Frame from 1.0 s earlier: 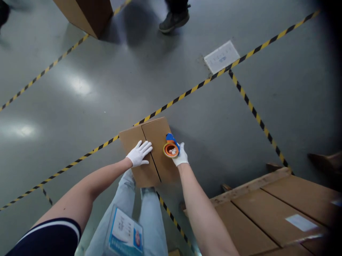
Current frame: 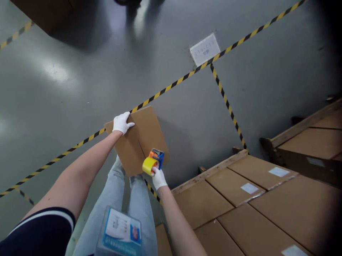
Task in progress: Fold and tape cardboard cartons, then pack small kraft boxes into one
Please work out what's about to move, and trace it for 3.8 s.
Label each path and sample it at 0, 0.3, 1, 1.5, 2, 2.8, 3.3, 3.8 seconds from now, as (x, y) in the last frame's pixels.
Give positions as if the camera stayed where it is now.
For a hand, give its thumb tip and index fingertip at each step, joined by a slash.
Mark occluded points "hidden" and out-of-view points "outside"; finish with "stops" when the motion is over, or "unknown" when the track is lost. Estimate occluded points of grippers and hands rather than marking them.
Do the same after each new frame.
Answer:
brown cardboard carton: (138, 141) (139, 141) (134, 142) (134, 138) (134, 138) (148, 137) (149, 136) hidden
blue and orange tape dispenser: (152, 151) (151, 154) (120, 111) (122, 110) (140, 151) (152, 170) (157, 197) (141, 176)
left hand: (133, 123)/(129, 113) (135, 132)/(135, 121) (134, 154)/(136, 136) (134, 153)/(137, 136) (133, 153)/(137, 135) (144, 163)/(148, 155) (162, 180)/(159, 177) unknown

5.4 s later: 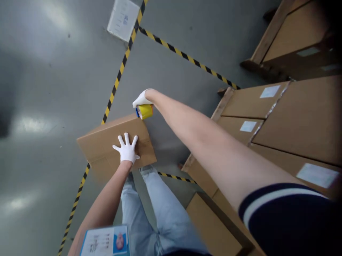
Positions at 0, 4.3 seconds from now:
brown cardboard carton: (116, 148) (125, 140)
blue and orange tape dispenser: (144, 111) (110, 205)
left hand: (139, 157)/(136, 136) (106, 165)/(109, 160)
right hand: (134, 109)/(141, 109) (107, 216)/(115, 202)

